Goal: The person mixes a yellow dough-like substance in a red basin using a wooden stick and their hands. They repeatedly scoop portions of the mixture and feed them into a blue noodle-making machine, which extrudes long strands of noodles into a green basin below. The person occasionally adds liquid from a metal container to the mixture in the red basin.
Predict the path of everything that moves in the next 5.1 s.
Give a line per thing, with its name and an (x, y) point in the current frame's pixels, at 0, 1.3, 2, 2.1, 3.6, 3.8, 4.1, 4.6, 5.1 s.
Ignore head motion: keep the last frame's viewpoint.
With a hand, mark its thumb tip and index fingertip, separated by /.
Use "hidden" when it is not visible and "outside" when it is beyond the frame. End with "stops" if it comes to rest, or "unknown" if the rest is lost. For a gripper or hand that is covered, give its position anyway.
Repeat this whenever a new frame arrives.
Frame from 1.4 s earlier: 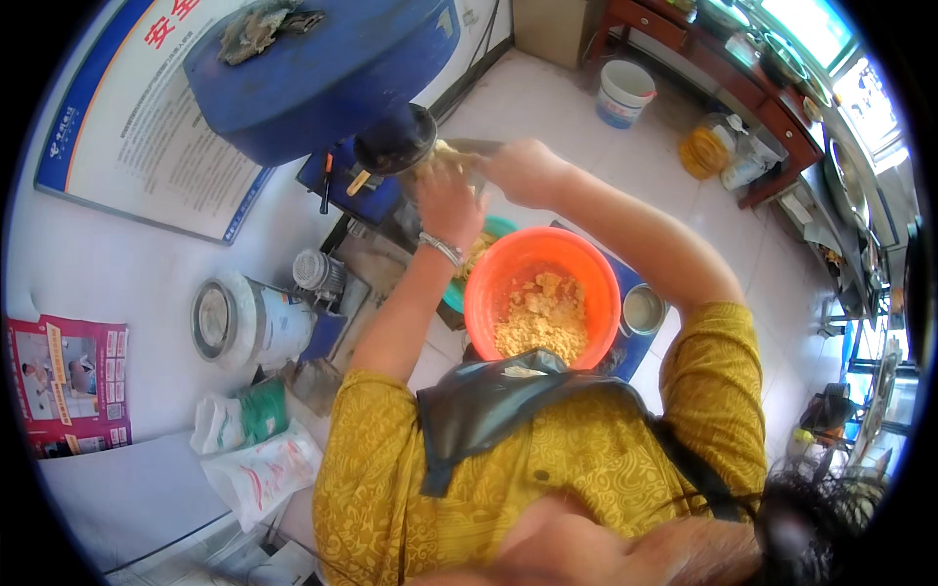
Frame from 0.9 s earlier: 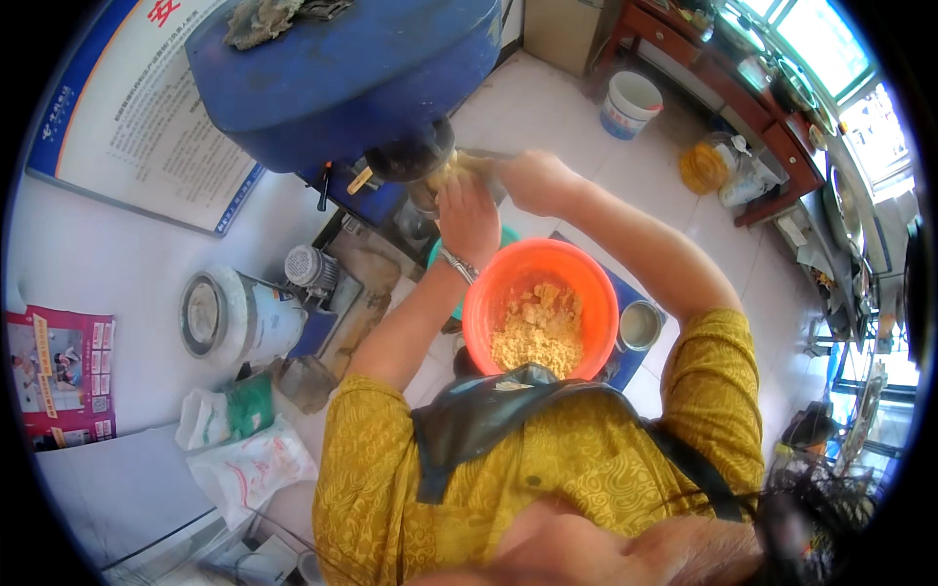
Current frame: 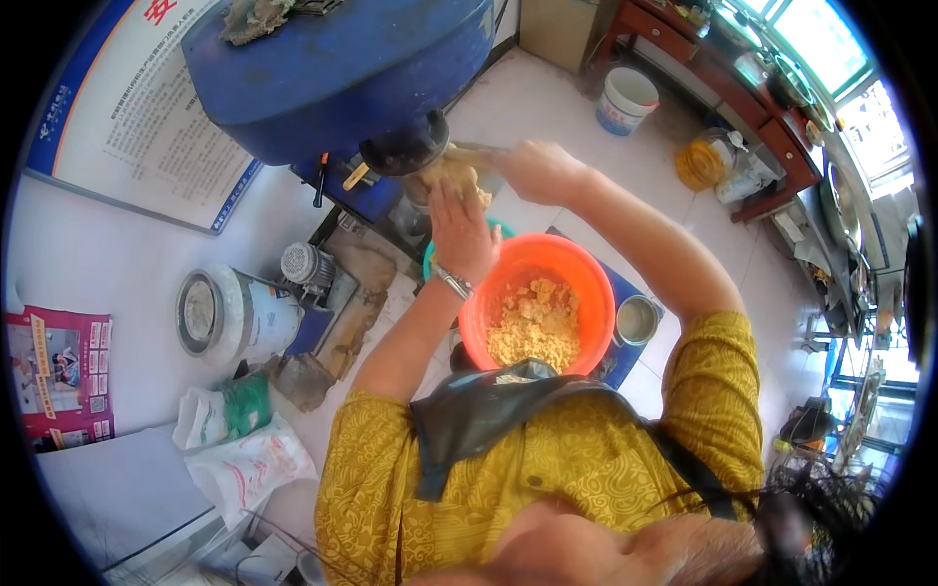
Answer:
wooden stick: (478, 157) (487, 171) (493, 164) (491, 164) (478, 163) (476, 162) (495, 157) (472, 160) (505, 166)
left hand: (496, 226)/(469, 179) (475, 212)/(466, 177) (490, 205)/(469, 168) (491, 206)/(470, 169) (493, 212)/(476, 181) (493, 211)/(477, 178) (494, 230)/(479, 177) (505, 252)/(482, 203) (493, 212)/(481, 173)
right hand: (519, 176)/(493, 162) (523, 193)/(502, 173) (524, 191)/(506, 165) (519, 191)/(502, 166) (520, 183)/(501, 172) (513, 180)/(492, 166) (540, 180)/(511, 158) (501, 178)/(487, 168) (557, 182)/(519, 165)

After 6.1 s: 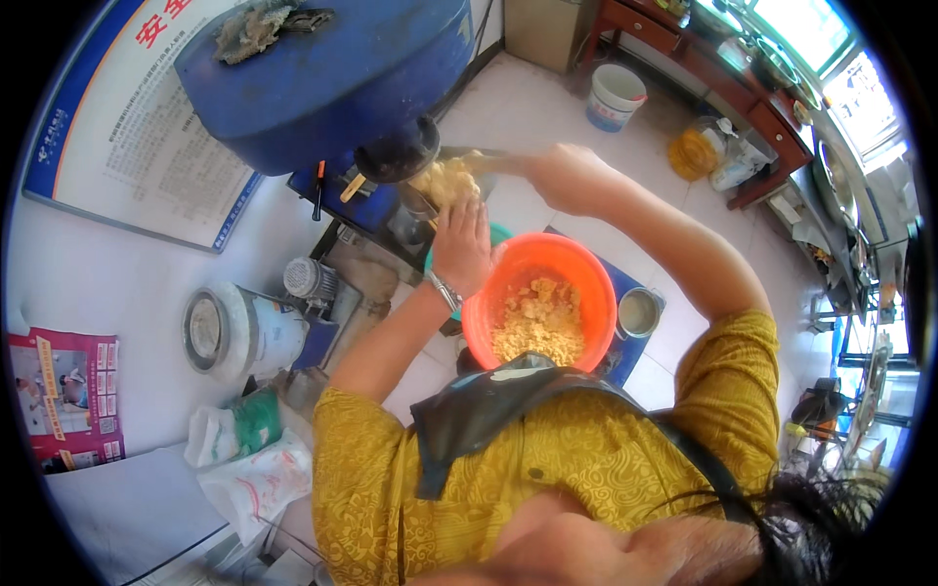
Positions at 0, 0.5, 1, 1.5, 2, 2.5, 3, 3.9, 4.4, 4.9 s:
wooden stick: (498, 164) (479, 172) (489, 167) (467, 159) (489, 187) (488, 180) (484, 175) (487, 177) (485, 179) (471, 169)
left hand: (501, 246)/(481, 201) (508, 238)/(484, 194) (511, 224)/(483, 187) (509, 222)/(480, 180) (474, 209)/(452, 177) (476, 212)/(450, 174) (496, 210)/(460, 167) (500, 238)/(468, 191) (494, 214)/(462, 173) (492, 213)/(472, 181)
right hand: (543, 182)/(508, 161) (516, 191)/(495, 176) (524, 190)/(501, 167) (496, 175)/(471, 164) (537, 207)/(502, 188) (533, 199)/(510, 187) (511, 211)/(497, 175) (528, 201)/(506, 175) (525, 204)/(498, 176) (498, 195)/(482, 170)

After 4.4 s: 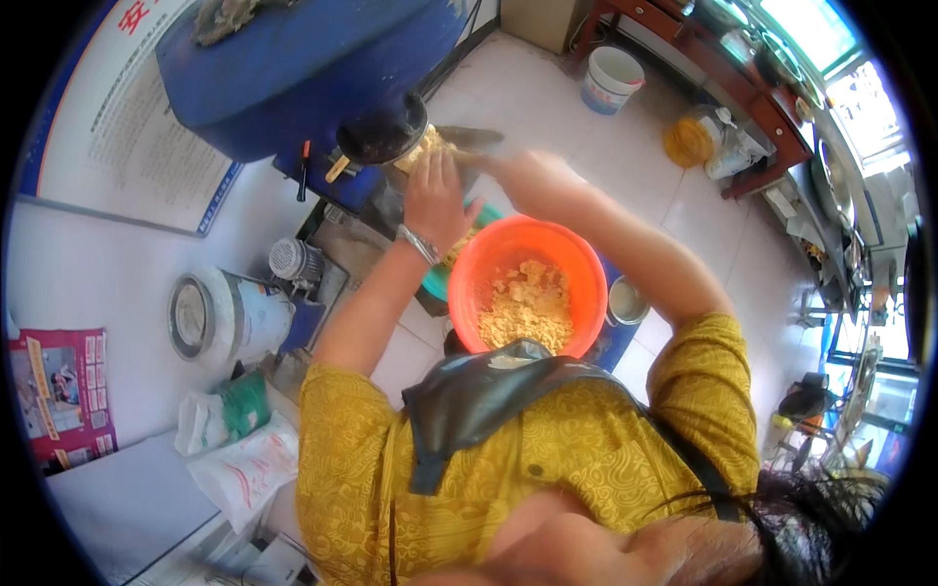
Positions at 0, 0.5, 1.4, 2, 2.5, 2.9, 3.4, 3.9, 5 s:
wooden stick: (472, 160) (458, 150) (463, 157) (461, 139) (469, 139) (470, 170) (462, 164) (455, 159) (465, 150)
left hand: (481, 197)/(448, 154) (479, 195)/(459, 162) (475, 231)/(453, 187) (471, 219)/(447, 174) (481, 195)/(448, 159) (430, 194)/(403, 165) (444, 197)/(407, 163) (464, 207)/(431, 165) (455, 204)/(415, 166)
right hand: (514, 187)/(486, 157) (486, 177)/(470, 150) (492, 187)/(478, 169) (498, 168)/(487, 158) (518, 159)/(471, 142) (511, 198)/(485, 173) (498, 194)/(472, 166) (476, 205)/(469, 157) (499, 188)/(478, 147)

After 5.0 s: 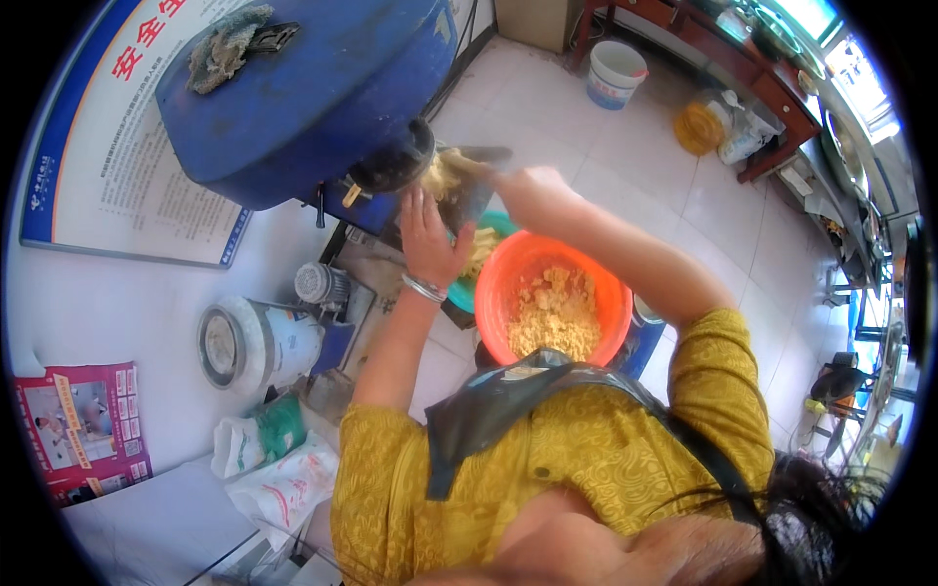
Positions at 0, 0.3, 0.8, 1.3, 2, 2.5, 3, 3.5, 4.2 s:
wooden stick: (475, 168) (459, 174) (475, 182) (482, 187) (504, 165) (471, 170) (475, 178) (476, 170) (623, 293)
crumbly yellow dough mixture: (554, 312) (554, 312) (554, 312) (554, 312) (554, 312) (554, 312) (554, 312) (554, 312) (549, 331)
left hand: (471, 222)/(428, 189) (479, 223)/(435, 189) (491, 222)/(443, 181) (488, 232)/(448, 196) (501, 218)/(452, 181) (490, 219)/(445, 182) (496, 220)/(451, 181) (488, 296)/(490, 285) (518, 306)/(515, 314)
right hand: (512, 203)/(488, 164) (494, 207)/(468, 172) (519, 213)/(492, 182) (531, 221)/(495, 184) (539, 188)/(517, 169) (505, 194)/(473, 162) (516, 206)/(491, 175) (516, 195)/(487, 171) (620, 320)/(628, 314)

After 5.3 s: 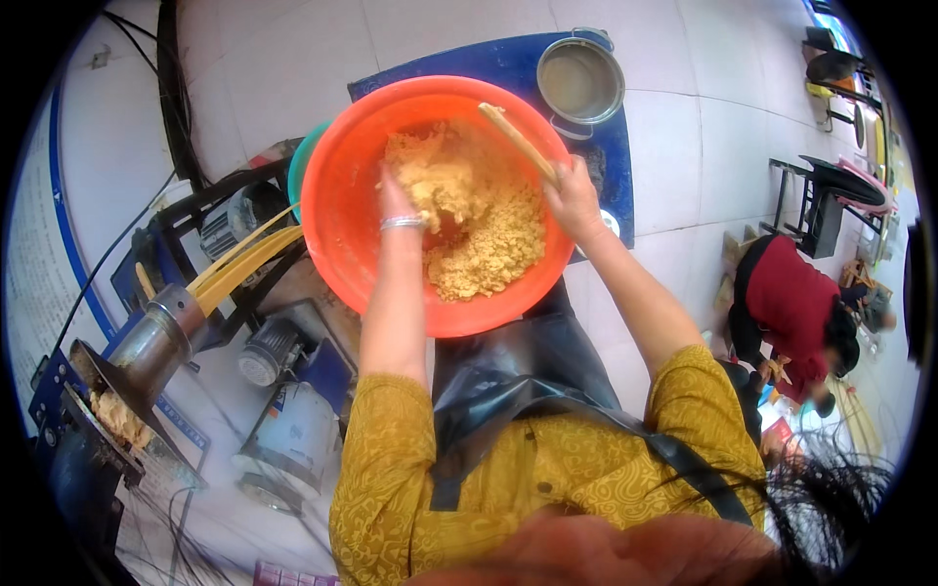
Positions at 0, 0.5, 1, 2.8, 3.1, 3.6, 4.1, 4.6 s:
wooden stick: (520, 144) (518, 146) (509, 145) (632, 97) (622, 86) (667, 57) (518, 58) (637, 47)
small metal pot with two handles: (579, 82) (579, 82) (579, 82) (579, 82) (579, 81) (603, 90) (482, 138) (556, 103)
left hand: (391, 161)/(398, 163) (473, 137)/(448, 123) (431, 230)/(424, 191) (462, 213)/(412, 196) (443, 193)/(432, 193) (396, 176)/(402, 179) (454, 128)/(463, 130) (412, 153)/(392, 151)
right hand: (545, 184)/(549, 165) (542, 184)/(548, 166) (531, 181)/(537, 163) (609, 118)/(616, 123) (594, 102)/(598, 103) (647, 106)/(658, 90) (554, 124)/(555, 82) (618, 113)/(625, 87)

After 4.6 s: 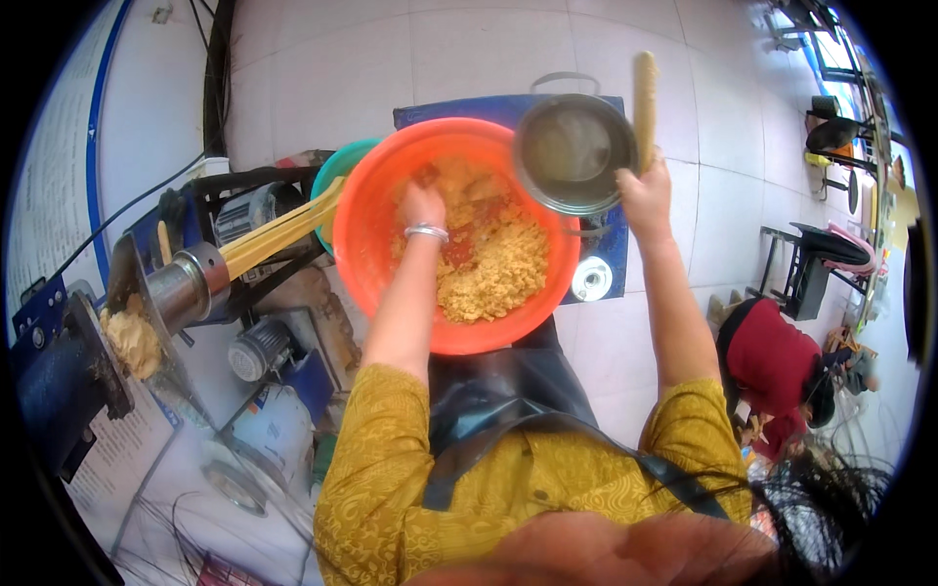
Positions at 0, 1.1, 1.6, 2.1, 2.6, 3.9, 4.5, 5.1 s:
wooden stick: (645, 114) (660, 138) (583, 147) (573, 149) (563, 146) stops
small metal pot with two handles: (575, 154) (597, 137) stops
left hand: (438, 184)/(420, 180) (437, 217)/(418, 200) (453, 273)/(451, 235) (452, 251)/(461, 222) (454, 203)/(431, 185) (477, 222)/(468, 214) (463, 227)/(449, 192) (479, 238)/(465, 206)
right hand: (623, 168)/(631, 148) (632, 157)/(637, 164) (573, 182)/(578, 179) (560, 185)/(568, 182) (556, 179)/(568, 177) (555, 184)/(567, 182) (550, 176)/(564, 173) (554, 180)/(566, 173)

